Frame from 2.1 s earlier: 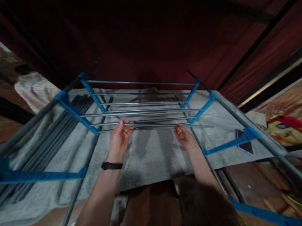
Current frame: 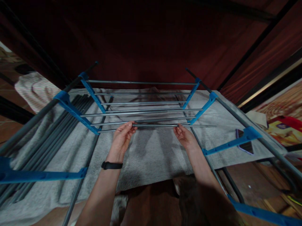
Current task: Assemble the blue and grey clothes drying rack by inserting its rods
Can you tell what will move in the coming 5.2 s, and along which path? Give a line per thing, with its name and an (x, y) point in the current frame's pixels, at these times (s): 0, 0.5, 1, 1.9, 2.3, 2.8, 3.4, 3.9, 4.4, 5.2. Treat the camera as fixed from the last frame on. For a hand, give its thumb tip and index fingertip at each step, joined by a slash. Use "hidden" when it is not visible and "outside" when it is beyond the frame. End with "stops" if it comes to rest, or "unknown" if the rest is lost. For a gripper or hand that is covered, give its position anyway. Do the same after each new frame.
grey metal rod: (170, 126) (171, 125) (168, 126) (159, 130) (156, 131) (153, 130) (152, 127) (159, 125) (160, 125) (158, 125)
left hand: (133, 124)/(133, 123) (134, 124)/(132, 125) (139, 127)/(137, 125) (151, 132)/(150, 129) (152, 132)/(151, 129) (150, 131)/(150, 129) (139, 124)/(138, 128) (123, 119)/(129, 121) (115, 119)/(117, 119) (128, 120)/(127, 121)
right hand: (178, 125)/(180, 125) (176, 126)/(179, 125) (174, 127)/(178, 127) (165, 129)/(167, 130) (162, 130)/(163, 130) (163, 130)/(162, 130) (170, 128)/(170, 128) (176, 126)/(177, 128) stops

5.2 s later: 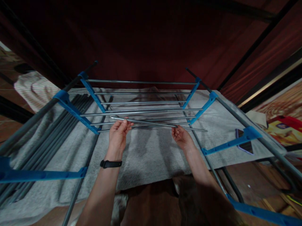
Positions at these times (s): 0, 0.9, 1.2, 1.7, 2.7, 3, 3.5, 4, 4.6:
grey metal rod: (158, 124) (144, 122) (137, 122) (126, 120) (115, 114) (113, 112) (112, 111) stops
left hand: (128, 120)/(127, 120) (136, 122)/(136, 119) (144, 123)/(143, 121) (146, 124)/(144, 121) (140, 120)/(140, 116) (143, 122)/(141, 118) (144, 123)/(143, 120) (147, 124)/(145, 120) (149, 126)/(147, 122)
right hand: (177, 126)/(178, 127) (179, 127)/(181, 127) (176, 125)/(177, 125) (176, 129)/(178, 127) (175, 129)/(178, 129) (170, 132)/(171, 130) (165, 134)/(165, 134) (161, 135)/(162, 134) (158, 136)/(159, 136)

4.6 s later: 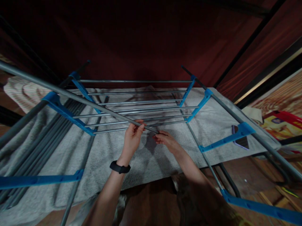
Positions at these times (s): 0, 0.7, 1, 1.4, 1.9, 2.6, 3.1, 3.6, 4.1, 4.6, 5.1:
grey metal rod: (106, 110) (106, 111) (106, 108) (107, 103) (109, 96) (125, 79) (131, 73) (164, 85) (162, 99) (158, 115) (152, 123)
left hand: (145, 126)/(143, 122) (144, 125)/(142, 122) (143, 125)/(141, 122) (144, 125)/(142, 121) (145, 126)/(142, 120) (151, 129)/(149, 123) (144, 127)/(144, 121) (133, 126)/(135, 124) (124, 128)/(125, 129) (120, 131)/(122, 131) (119, 133)/(124, 132)
right hand: (155, 135)/(156, 135) (156, 135)/(156, 136) (157, 136)/(156, 137) (156, 138)/(155, 139) (153, 141)/(152, 141) (148, 145)/(150, 144) (154, 139)/(151, 139) (164, 128)/(162, 128) (169, 124)/(168, 124) (170, 122)/(171, 122) (175, 122)/(176, 121)

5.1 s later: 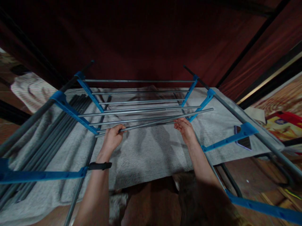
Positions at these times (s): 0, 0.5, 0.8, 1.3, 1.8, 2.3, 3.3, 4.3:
grey metal rod: (155, 122) (153, 125) (154, 127) (155, 129) (156, 129) (154, 130) (149, 130) (145, 131)
left hand: (122, 132)/(126, 131) (123, 133)/(129, 130) (132, 134)/(134, 131) (135, 135)/(138, 133) (137, 136)/(142, 134) (135, 137)/(142, 132) (139, 134)/(141, 131) (140, 133)/(141, 131)
right hand: (177, 121)/(178, 121) (181, 118)/(181, 120) (180, 119)/(181, 122) (182, 122)/(183, 121) (185, 123)/(185, 122) (184, 123)/(186, 123) (186, 124)/(187, 123) (189, 124)/(190, 123)

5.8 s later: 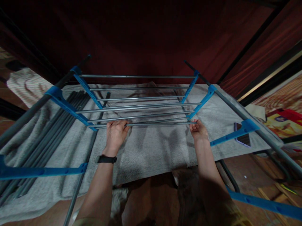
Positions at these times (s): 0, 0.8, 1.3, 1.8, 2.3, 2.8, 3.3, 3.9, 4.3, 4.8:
grey metal rod: (143, 124) (140, 124) (139, 122) (138, 122) (136, 125) (134, 124) (137, 122) (140, 122) (142, 119) (147, 113)
left hand: (128, 126)/(129, 125) (120, 126)/(121, 125) (105, 124)/(98, 118) (94, 124)/(81, 120) (86, 127)/(82, 125) (96, 123)/(101, 123) (104, 121)/(108, 122) (127, 120)/(126, 122) (129, 120)/(128, 118) (133, 118)/(132, 115)
right hand: (197, 121)/(198, 121) (193, 121)/(194, 120) (193, 121)/(194, 120) (193, 122)/(194, 120) (192, 121)/(192, 120) (189, 119)/(189, 118) (181, 115)/(182, 117) (181, 114)/(182, 115) (185, 108)/(186, 110) (185, 96)/(184, 98)

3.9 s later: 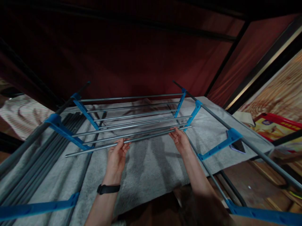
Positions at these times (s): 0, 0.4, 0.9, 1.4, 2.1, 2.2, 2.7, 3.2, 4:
grey metal rod: (137, 140) (139, 136) (143, 130) (142, 130) (138, 127) (137, 126) (136, 121) (133, 117) (136, 113)
left hand: (124, 139)/(123, 141) (126, 139)/(125, 137) (130, 136)/(129, 134) (130, 136)/(129, 133) (129, 130)/(127, 128) (128, 129)/(127, 127) (127, 120)/(127, 122) (126, 115)/(127, 119) (125, 112)/(125, 117)
right hand: (175, 128)/(176, 129) (178, 123)/(179, 124) (176, 112)/(176, 114) (177, 112)/(176, 114) (183, 112)/(183, 115) (191, 114)/(193, 115) unknown

